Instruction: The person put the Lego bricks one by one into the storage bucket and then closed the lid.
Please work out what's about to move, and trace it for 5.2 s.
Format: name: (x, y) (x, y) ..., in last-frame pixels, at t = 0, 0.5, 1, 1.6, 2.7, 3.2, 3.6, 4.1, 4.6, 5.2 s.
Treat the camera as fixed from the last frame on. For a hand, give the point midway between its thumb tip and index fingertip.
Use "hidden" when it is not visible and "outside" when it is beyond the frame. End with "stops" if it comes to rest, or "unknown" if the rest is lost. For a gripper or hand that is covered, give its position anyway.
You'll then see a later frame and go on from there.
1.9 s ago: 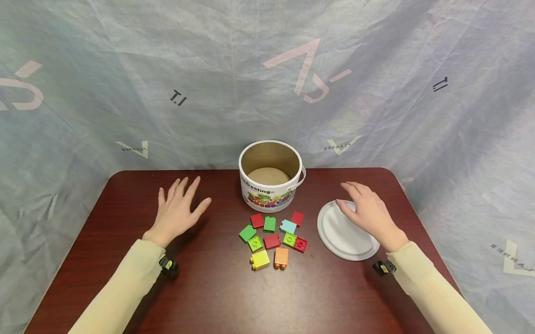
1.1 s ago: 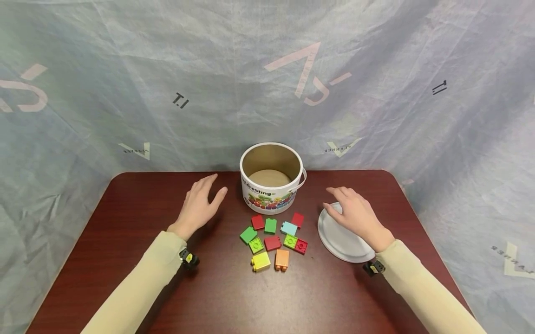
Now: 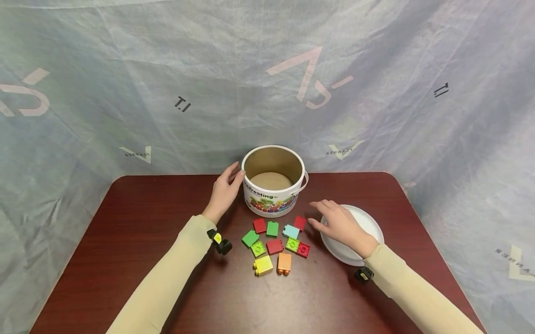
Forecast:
red Lego brick: (300, 223) (300, 223) (299, 222) (299, 222) (307, 216) (308, 203) (308, 191) (305, 182) (299, 177) (293, 170)
right hand: (310, 213) (304, 221) (302, 224) (302, 225) (311, 218) (312, 205) (312, 194) (309, 183) (303, 178) (296, 172)

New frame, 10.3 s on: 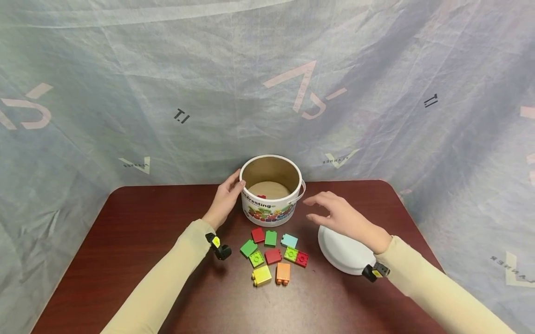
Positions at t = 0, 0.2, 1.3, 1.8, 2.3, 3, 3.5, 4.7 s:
red Lego brick: (302, 260) (302, 260) (302, 260) (301, 260) (302, 260) (302, 260) (302, 259) (305, 233)
right hand: (308, 212) (305, 228) (305, 256) (303, 258) (302, 260) (301, 261) (302, 260) (306, 236)

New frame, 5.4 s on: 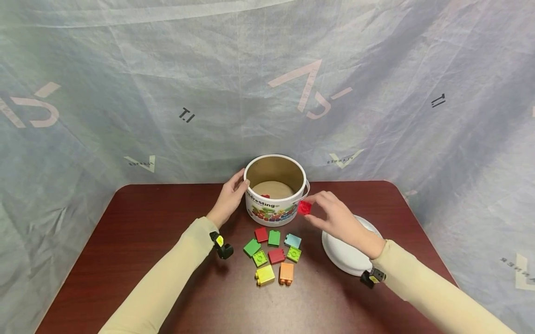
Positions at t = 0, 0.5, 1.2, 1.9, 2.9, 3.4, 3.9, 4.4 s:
red Lego brick: (304, 208) (298, 192) (291, 179) (285, 172) (276, 170) (280, 183) (285, 197) (285, 197)
right hand: (305, 211) (300, 195) (293, 182) (286, 175) (277, 173) (279, 173) (285, 174) (297, 181)

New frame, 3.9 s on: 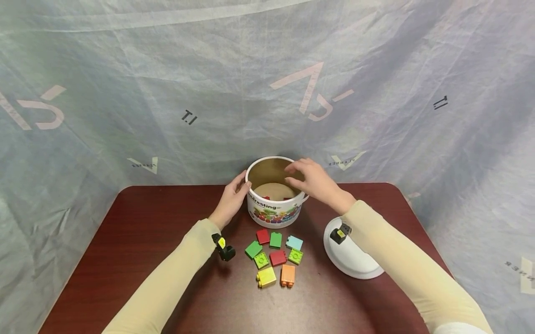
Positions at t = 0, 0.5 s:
right hand: (287, 176) (299, 182)

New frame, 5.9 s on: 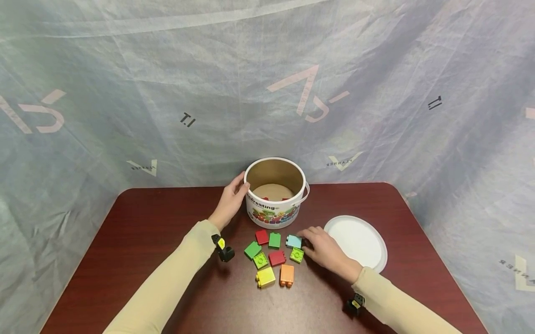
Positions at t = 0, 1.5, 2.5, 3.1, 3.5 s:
light blue Lego brick: (294, 241) (295, 240) (294, 236) (297, 224) (293, 210)
right hand: (301, 242) (299, 242) (299, 236) (302, 225) (299, 211)

